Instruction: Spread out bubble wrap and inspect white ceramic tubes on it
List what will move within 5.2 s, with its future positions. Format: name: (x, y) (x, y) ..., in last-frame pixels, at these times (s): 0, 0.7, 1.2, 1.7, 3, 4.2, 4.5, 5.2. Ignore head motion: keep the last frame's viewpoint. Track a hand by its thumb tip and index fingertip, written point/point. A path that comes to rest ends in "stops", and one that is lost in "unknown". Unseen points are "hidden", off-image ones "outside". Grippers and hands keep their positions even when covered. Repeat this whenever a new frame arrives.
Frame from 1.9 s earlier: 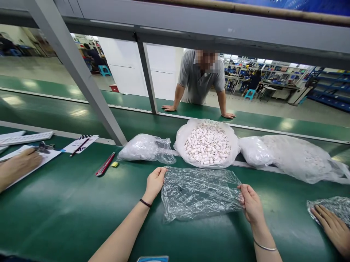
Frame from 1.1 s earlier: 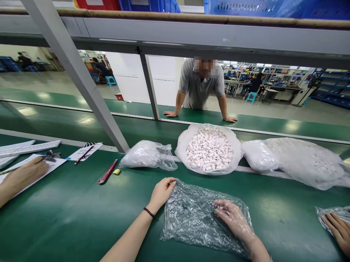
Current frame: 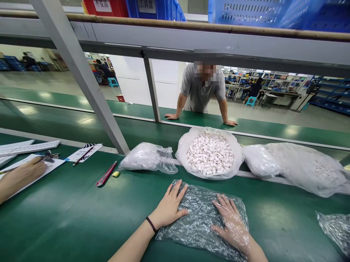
clear bubble wrap sheet: (202, 218) (202, 212) (207, 216) (209, 209) (205, 214) (209, 222) (208, 225) (207, 227)
left hand: (189, 210)/(188, 185) (187, 206)/(188, 185) (190, 220)/(191, 196) (191, 233)/(190, 205) (189, 201)/(187, 184) outside/(184, 233) outside/(181, 239) outside/(172, 246)
right hand: (212, 224)/(211, 201) (229, 222)/(228, 202) (248, 241)/(241, 230) (252, 239)/(251, 239) (227, 199)/(232, 187) (177, 232)/(180, 205) (175, 204)/(176, 188) (198, 217)/(200, 197)

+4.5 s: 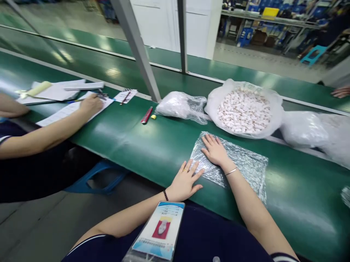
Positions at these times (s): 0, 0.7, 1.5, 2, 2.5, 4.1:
left hand: (202, 186)/(204, 169) (198, 190)/(198, 171) (215, 163)/(216, 150) (224, 162)/(224, 146) (218, 146)/(216, 133) (205, 132)/(204, 128)
right hand: (201, 149)/(201, 138) (219, 161)/(221, 148) (240, 173)/(247, 162) (229, 160)/(237, 149) (248, 159)/(256, 151) (238, 111)/(240, 109)

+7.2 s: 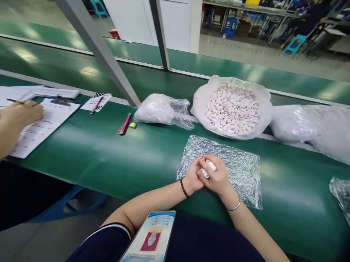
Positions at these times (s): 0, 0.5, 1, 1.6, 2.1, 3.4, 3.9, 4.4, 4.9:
handful of white ceramic tubes: (208, 169) (205, 163) (205, 164) (205, 163) (203, 163) (199, 156) stops
smaller handful of white ceramic tubes: hidden (238, 161) (228, 160) stops
left hand: (203, 156)/(211, 157) (196, 151)/(207, 151) (197, 151)/(210, 152) (196, 152)/(209, 152) (195, 152)/(208, 151) (190, 147)/(202, 144) stops
right hand: (200, 171)/(199, 160) (237, 160)/(233, 150) (234, 155)/(227, 151) (233, 157)/(227, 155) (227, 158)/(223, 153) (226, 157)/(222, 157) (233, 157)/(227, 147) (233, 157)/(227, 149) (227, 161)/(229, 149)

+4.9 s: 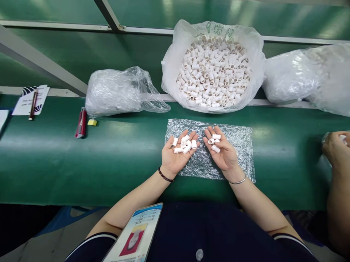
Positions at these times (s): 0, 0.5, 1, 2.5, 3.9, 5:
right hand: (214, 143)/(216, 128) (217, 135)/(214, 129) (220, 135)/(215, 128) (218, 136)/(211, 131) (214, 136)/(209, 134) (190, 153)/(195, 143)

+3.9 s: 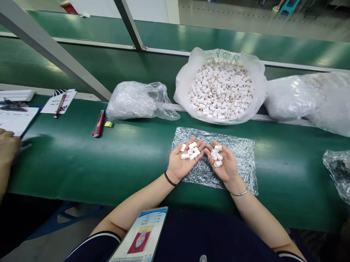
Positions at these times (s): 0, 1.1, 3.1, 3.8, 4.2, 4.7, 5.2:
handful of white ceramic tubes: (191, 151) (184, 150) (184, 152) (191, 152) (194, 152) (197, 160) (198, 160)
left hand: (182, 142)/(194, 138) (179, 143)/(188, 137) (180, 146)/(189, 139) (183, 142)/(197, 138) (183, 143)/(198, 139) (184, 145)/(206, 147) (189, 147)/(206, 150)
right hand: (218, 145)/(213, 143) (195, 160)/(199, 151) (201, 157)/(200, 149) (211, 156)/(212, 145) (215, 153)/(216, 147) (203, 165)/(202, 149) (206, 158)/(204, 151)

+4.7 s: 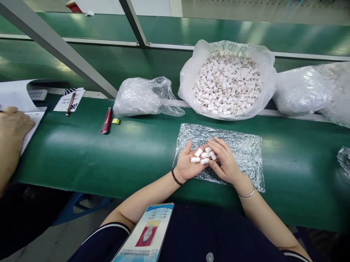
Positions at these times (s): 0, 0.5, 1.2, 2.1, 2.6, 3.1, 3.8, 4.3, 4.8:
handful of white ceramic tubes: (202, 156) (203, 156) (205, 161) (205, 158) (202, 154) (198, 148) (195, 146) (196, 146) (204, 155)
left hand: (189, 140)/(211, 143) (194, 143)/(211, 145) (200, 149)/(211, 151) (207, 151)/(219, 150) (203, 148)/(206, 141) (203, 147)/(202, 142) (197, 141)/(197, 135) (196, 142)/(200, 134) (205, 155)/(213, 142)
right hand: (208, 161)/(207, 145) (211, 154)/(209, 147) (200, 166)/(203, 153) (207, 164)/(206, 164) unknown

